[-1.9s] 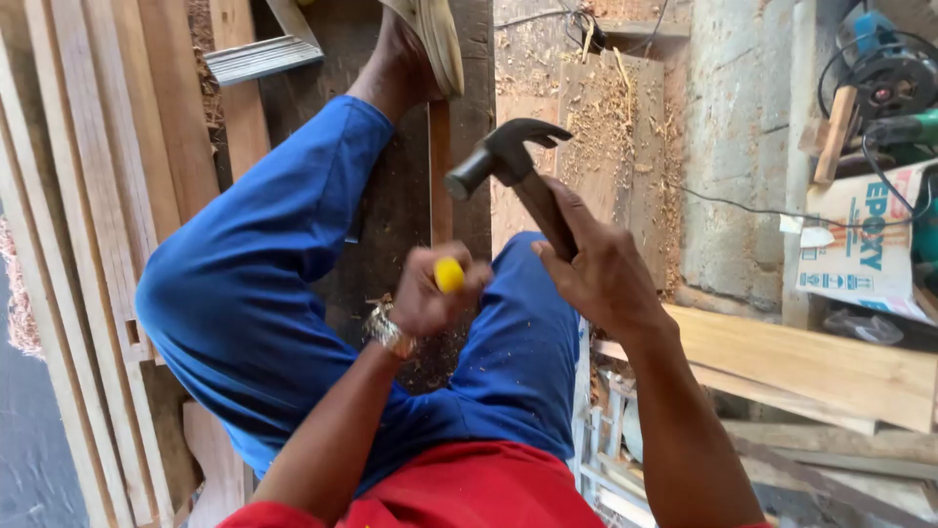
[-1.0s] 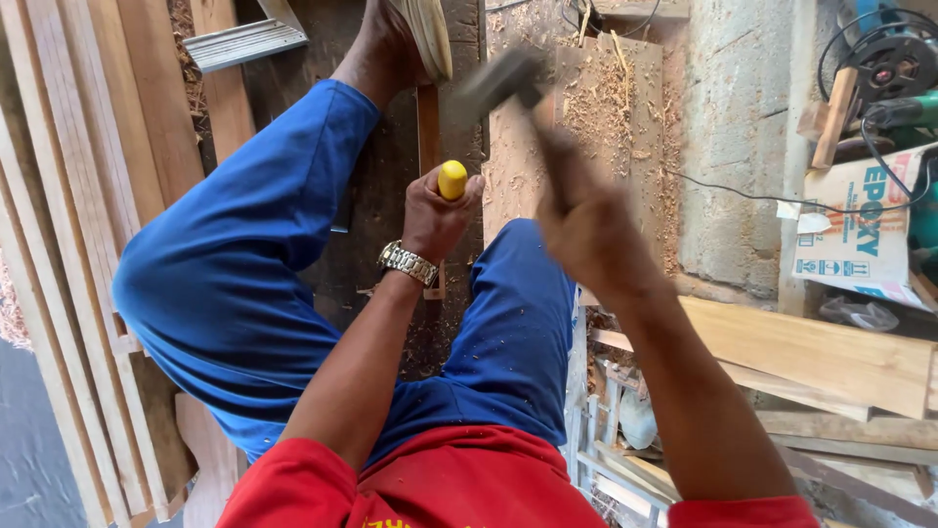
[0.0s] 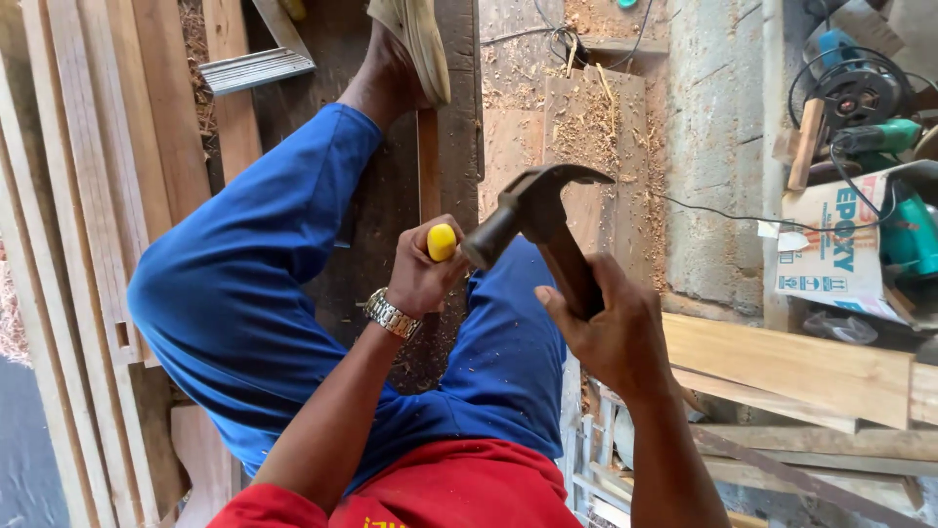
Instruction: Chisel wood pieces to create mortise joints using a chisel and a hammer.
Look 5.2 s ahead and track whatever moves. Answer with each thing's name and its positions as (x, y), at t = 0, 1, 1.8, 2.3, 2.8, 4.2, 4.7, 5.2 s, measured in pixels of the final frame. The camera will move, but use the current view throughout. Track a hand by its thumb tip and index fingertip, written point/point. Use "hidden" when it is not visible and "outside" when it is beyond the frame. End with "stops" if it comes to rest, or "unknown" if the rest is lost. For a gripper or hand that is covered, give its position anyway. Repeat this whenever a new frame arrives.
claw hammer with dark handle: (548, 229) (457, 255) (488, 282) (516, 291) (551, 290) (524, 310) (591, 282) (593, 296)
yellow-handled chisel: (441, 245) hidden hidden (450, 273) (452, 269) (453, 255) (461, 270) (455, 274)
left hand: (473, 245)/(457, 251) (464, 270)/(453, 273) (478, 278)/(474, 272) (479, 277)/(462, 275) (476, 271)/(461, 273) (494, 267)/(466, 277) (497, 271)/(466, 277) (488, 278)/(470, 283)
right hand: (543, 291)/(573, 277) (499, 309)/(524, 284) (524, 326)/(533, 286) (522, 324)/(542, 304) (537, 372)/(550, 340) (526, 358)/(548, 341) (555, 324)/(588, 317) (557, 332)/(577, 323)

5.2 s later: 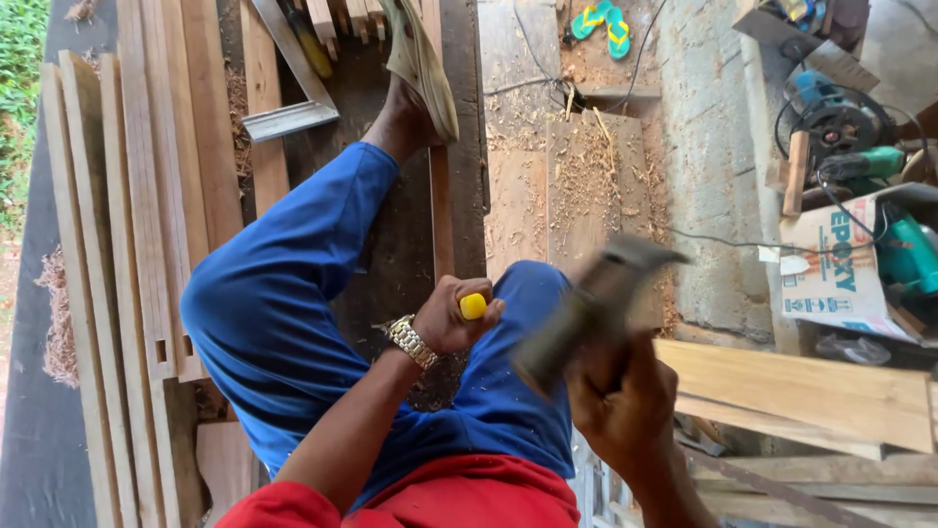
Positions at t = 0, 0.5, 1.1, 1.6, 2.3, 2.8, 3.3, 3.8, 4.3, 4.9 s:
claw hammer with dark handle: (601, 323) (533, 338) (576, 327) (588, 334) (594, 387) (618, 409) (562, 485) (540, 449) (567, 392) (516, 430)
yellow-handled chisel: (471, 307) (471, 312) (462, 380) (427, 335) (457, 397) (481, 421) (464, 393) (439, 376) (433, 321) (459, 364)
left hand: (501, 309)/(485, 314) (499, 320)/(482, 319) (501, 374)/(471, 373) (475, 334)/(452, 346) (471, 436)/(492, 430) (489, 466)/(512, 456) (476, 429)/(486, 416) (467, 375)/(473, 372) (476, 315)/(452, 322) (495, 354)/(469, 357)
right hand: (569, 358)/(588, 349) (539, 361)/(556, 345) (559, 368)/(581, 356) (566, 378)/(586, 369) (566, 409)/(588, 411) (592, 435)/(620, 426) (544, 455)/(577, 472) (533, 459)/(545, 445) (543, 422)/(574, 415) (516, 432)/(527, 412)

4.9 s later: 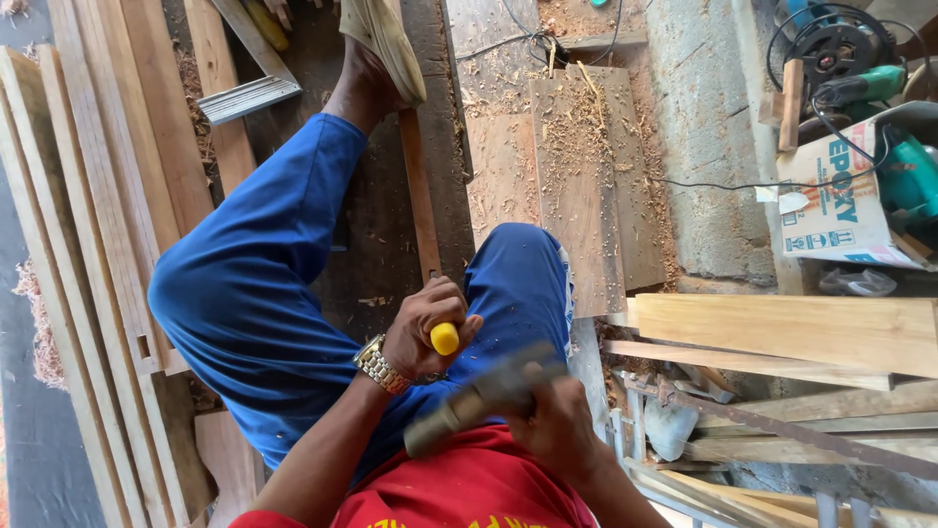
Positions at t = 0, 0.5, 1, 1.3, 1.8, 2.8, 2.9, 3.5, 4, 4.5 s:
claw hammer with dark handle: (506, 396) (470, 314) (468, 302) (475, 310) (458, 306) (544, 310) (549, 311) (507, 293) (490, 286) (489, 283)
yellow-handled chisel: (443, 334) (435, 289) (435, 286) (435, 284) (433, 314) (463, 263) (460, 263) (471, 272) (455, 264) (449, 262)
left hand: (479, 322)/(452, 327) (478, 301)/(463, 294) (469, 292)/(462, 282) (465, 284)/(454, 284) (468, 303)/(464, 292) (502, 274)/(464, 273) (501, 276)/(464, 274) (497, 294)/(489, 281) (476, 289)/(471, 278) (476, 286)/(469, 281)
right hand: (506, 399)/(514, 378) (505, 357)/(521, 340) (504, 346)/(523, 329) (500, 345)/(518, 329) (499, 346)/(513, 328) (529, 348)/(553, 347) (530, 348)/(555, 345) (526, 339)/(541, 321) (513, 338)/(530, 315) (517, 336)/(530, 310)

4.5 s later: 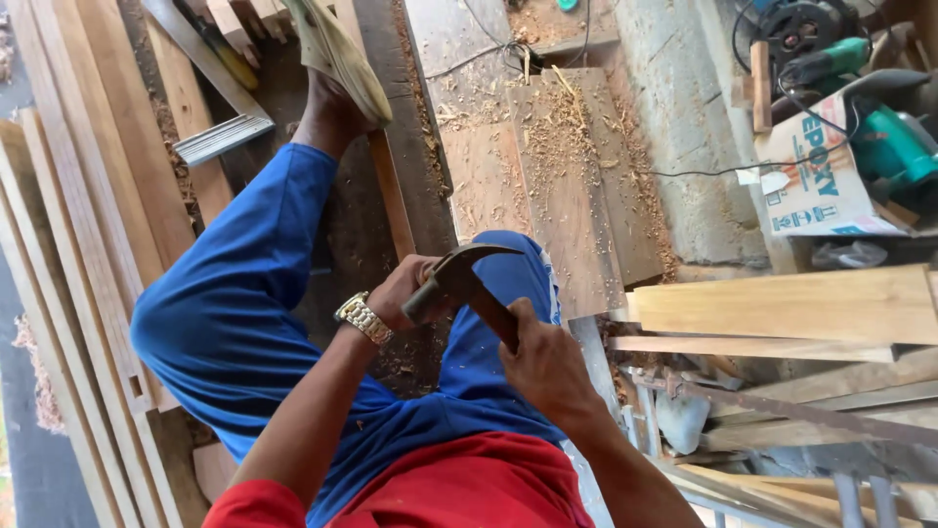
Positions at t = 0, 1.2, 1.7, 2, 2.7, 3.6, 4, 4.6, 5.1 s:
claw hammer with dark handle: (472, 290) (560, 332) (567, 323) (562, 322) (479, 292) (478, 318) (492, 293) (504, 286) (469, 294)
left hand: (459, 295)/(452, 290) (484, 283)/(457, 285) (475, 262)/(451, 268) (478, 272)/(451, 277) (463, 291)/(464, 276) (458, 299)/(449, 293) (463, 279)/(452, 276) (466, 278)/(451, 282) (455, 300)/(453, 283)
right hand: (504, 340)/(514, 314) (524, 368)/(544, 370) (533, 357)/(551, 345) (528, 354)/(546, 345) (503, 336)/(514, 308) (497, 340)/(508, 318) (511, 341)/(526, 314) (514, 330)/(528, 308) (497, 330)/(505, 305)

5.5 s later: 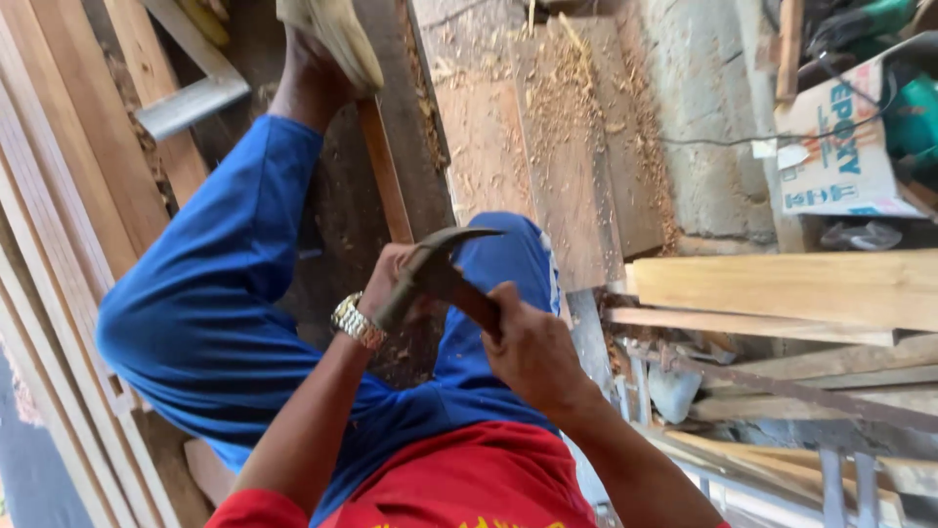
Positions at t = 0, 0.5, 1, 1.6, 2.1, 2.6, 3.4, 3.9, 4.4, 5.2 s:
claw hammer with dark handle: (447, 282) (496, 277) (460, 280) (465, 286) (514, 277) (462, 278) (509, 282) (528, 274) (542, 280) (568, 275)
yellow-handled chisel: (420, 263) (425, 257) (413, 252) (399, 245) (426, 269) (426, 266) (425, 262) (400, 231) (411, 303) (354, 172)
left hand: (438, 286)/(432, 268) (453, 262)/(439, 264) (451, 293)/(446, 282) (440, 246)/(429, 254) (459, 264)/(440, 276) (450, 282)/(440, 274) (454, 259)/(435, 265) (436, 240)/(419, 247) (443, 278)/(417, 285) (354, 144)/(378, 164)
right hand: (489, 325)/(500, 301) (516, 327)/(533, 300) (503, 329)/(512, 300) (500, 333)/(511, 310) (526, 323)/(546, 301) (503, 327)/(513, 300) (512, 320)/(525, 299) (509, 327)/(524, 315) (521, 320)/(532, 314) (538, 310)/(552, 306)

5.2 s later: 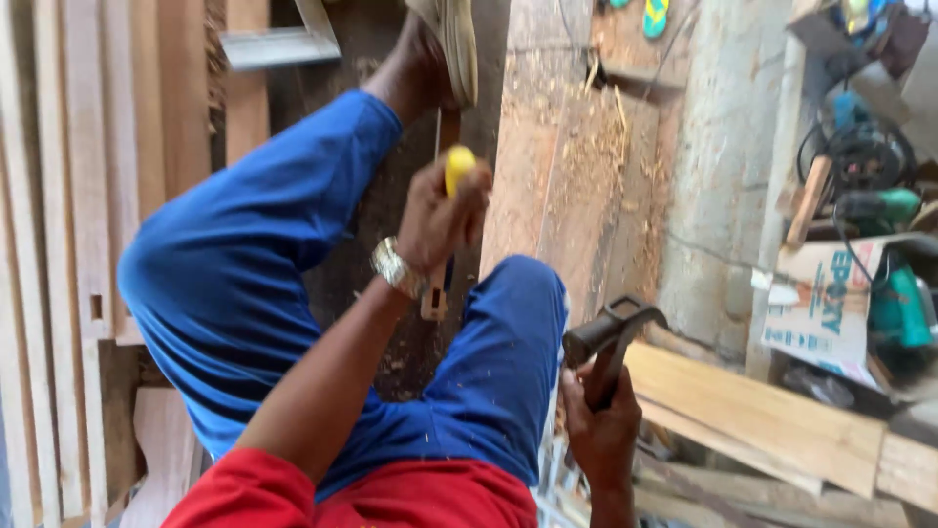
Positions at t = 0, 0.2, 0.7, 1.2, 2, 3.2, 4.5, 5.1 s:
claw hammer with dark handle: (610, 349) (605, 348) (607, 349) (612, 365) (579, 375) (522, 520) (495, 441) (579, 378)
yellow-handled chisel: (454, 188) (460, 226) (465, 203) (442, 218) (445, 394) (454, 379) (446, 389) (457, 308)
left hand: (470, 164)/(477, 186) (490, 218)/(478, 233) (497, 209)/(488, 214) (473, 185)/(467, 201) (461, 426)/(468, 412) (461, 409)/(480, 395) (454, 418)/(475, 409) (505, 310)/(483, 313)
right hand: (570, 371)/(586, 373) (563, 378)/(577, 377) (565, 379)/(578, 379) (568, 383)/(580, 383) (540, 408)/(555, 413) (513, 453)/(538, 468) (520, 453)/(532, 446) (551, 423)/(590, 419)

